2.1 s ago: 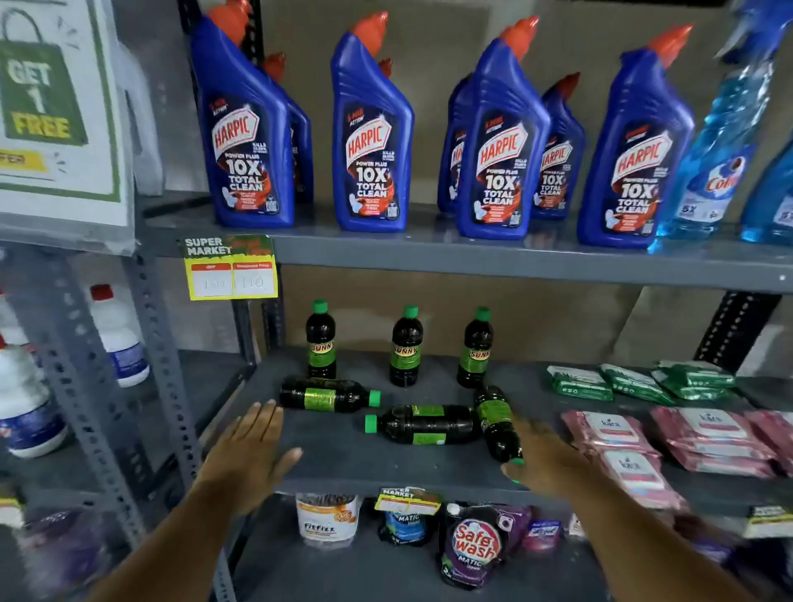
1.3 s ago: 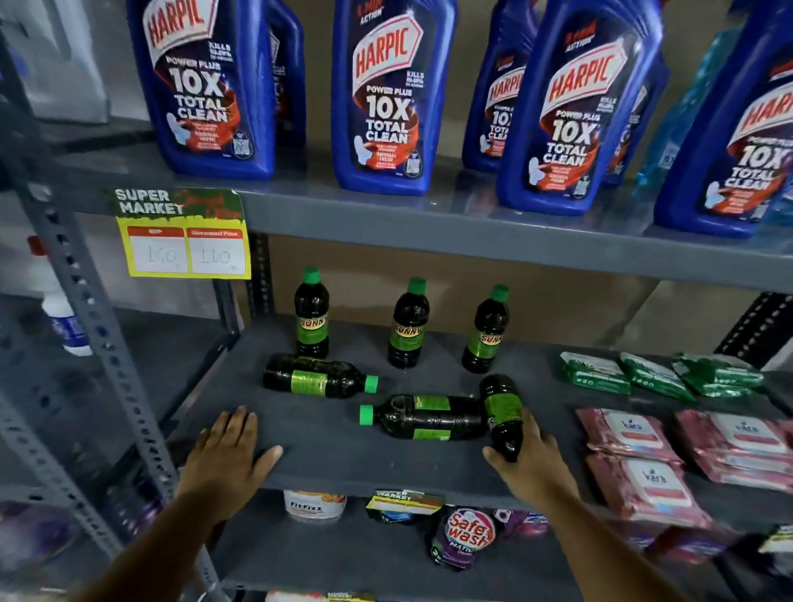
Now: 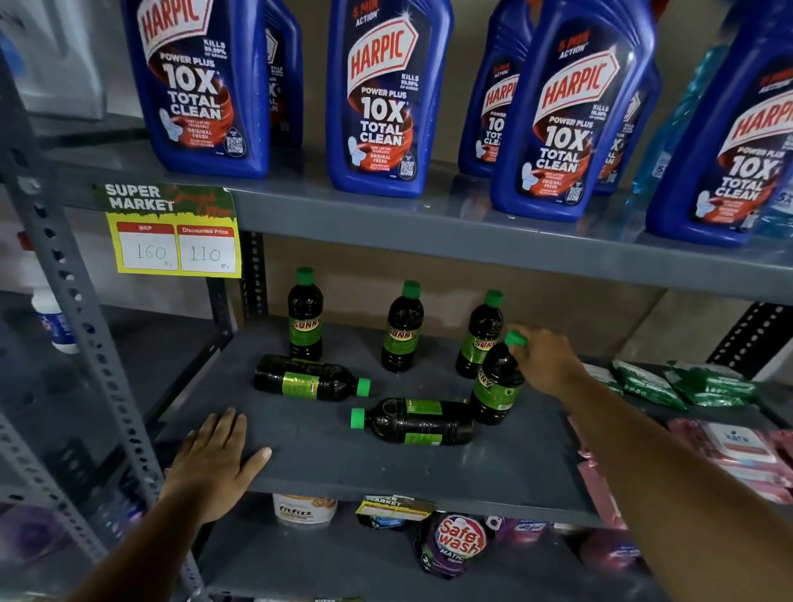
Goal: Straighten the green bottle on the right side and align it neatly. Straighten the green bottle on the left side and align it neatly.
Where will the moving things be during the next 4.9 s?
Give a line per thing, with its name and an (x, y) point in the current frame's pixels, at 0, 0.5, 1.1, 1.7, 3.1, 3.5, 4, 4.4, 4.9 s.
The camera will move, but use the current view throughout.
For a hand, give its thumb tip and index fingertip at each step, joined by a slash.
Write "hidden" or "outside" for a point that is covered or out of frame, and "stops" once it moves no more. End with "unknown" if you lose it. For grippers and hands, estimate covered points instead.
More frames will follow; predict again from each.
dark bottle with green cap and label: (416, 421) (416, 421) (416, 421) (405, 423) (438, 377) (441, 377) (434, 375) stops
dark bottle with green cap and label: (309, 380) (309, 380) (309, 380) (309, 380) (309, 380) (309, 380) (309, 380) (310, 381) (306, 357)
right hand: (513, 345)/(507, 326) (508, 343)/(499, 327) (518, 344)/(501, 330) (437, 449)/(406, 390) (408, 411)/(451, 379) (418, 418)/(449, 386) (371, 422)/(401, 390) (354, 401)/(356, 370) (331, 333)/(336, 319)

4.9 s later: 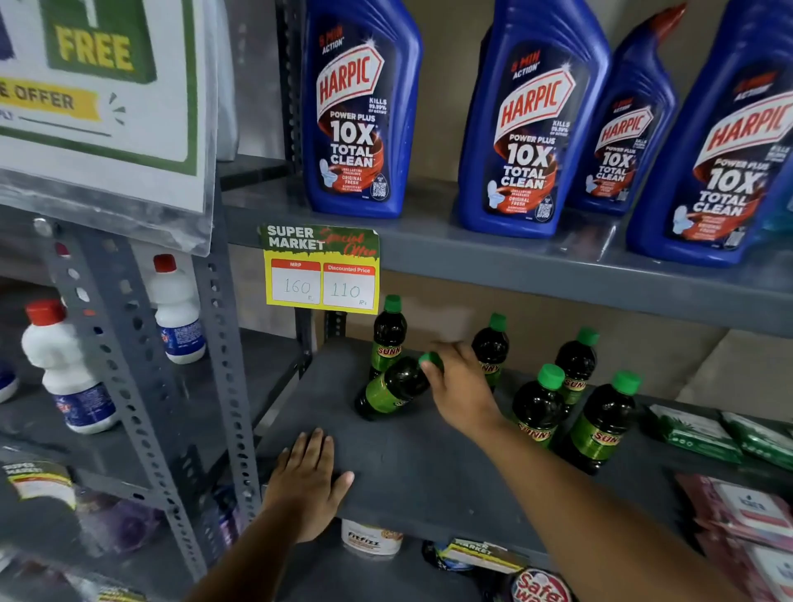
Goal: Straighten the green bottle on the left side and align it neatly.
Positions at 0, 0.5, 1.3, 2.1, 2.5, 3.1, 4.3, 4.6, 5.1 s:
dark bottle with green cap and label: (537, 413) (537, 413) (537, 413) (537, 413) (537, 413) (537, 413) (496, 448) (494, 454) (490, 457)
dark bottle with green cap and label: (396, 386) (372, 377) (378, 376) (383, 393) (380, 430) (375, 443) stops
right hand: (425, 364)/(428, 349) (383, 349)/(376, 320) (371, 409)/(385, 365) (381, 420)/(396, 385) (376, 460)/(389, 416) (374, 476)/(387, 427) (466, 494)/(496, 456) (470, 508)/(494, 467) (526, 467)/(586, 459)

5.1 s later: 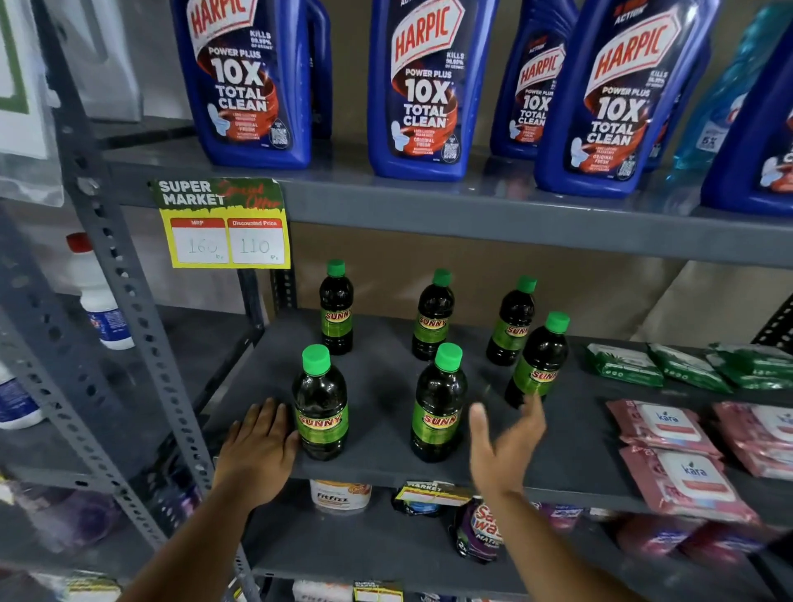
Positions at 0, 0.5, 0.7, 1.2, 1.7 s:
dark bottle with green cap and label: (539, 362) (539, 362) (539, 366) (544, 399) (548, 411)
right hand: (467, 410)/(524, 397) (502, 389)/(539, 371) (501, 390)/(536, 379) (507, 434)/(531, 424) (510, 448)/(539, 435)

